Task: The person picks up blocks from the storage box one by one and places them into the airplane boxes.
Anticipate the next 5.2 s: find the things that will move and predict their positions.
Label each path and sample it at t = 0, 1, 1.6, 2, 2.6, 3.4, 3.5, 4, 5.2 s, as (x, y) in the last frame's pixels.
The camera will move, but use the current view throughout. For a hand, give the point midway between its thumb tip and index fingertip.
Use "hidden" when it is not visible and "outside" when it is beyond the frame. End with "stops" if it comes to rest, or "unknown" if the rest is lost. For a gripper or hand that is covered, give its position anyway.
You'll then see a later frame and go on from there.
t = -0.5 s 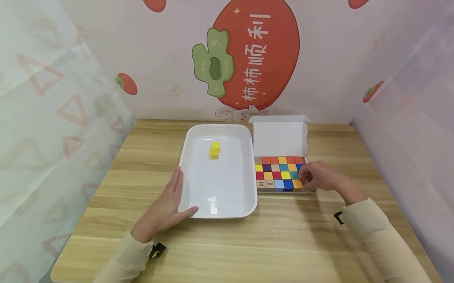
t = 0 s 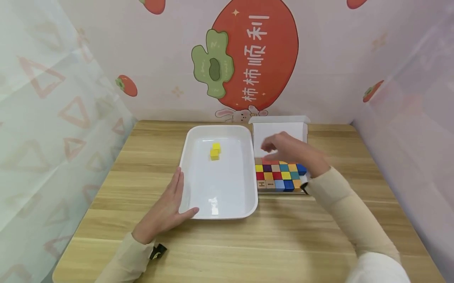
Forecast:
yellow block: (216, 147) (216, 147) (226, 141) (250, 152) (303, 163) (305, 176) stops
right hand: (264, 158) (217, 148) (227, 144) (251, 154) (305, 166) (309, 178) (308, 179) (288, 166) (215, 155)

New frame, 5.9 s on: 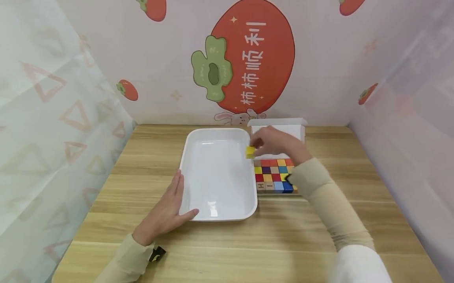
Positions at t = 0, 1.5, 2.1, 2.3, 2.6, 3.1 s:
yellow block: (250, 152) (305, 185) (304, 185) (304, 185) (305, 181) hidden
right hand: (252, 153) (308, 188) (300, 180) (299, 179) (300, 175) unknown

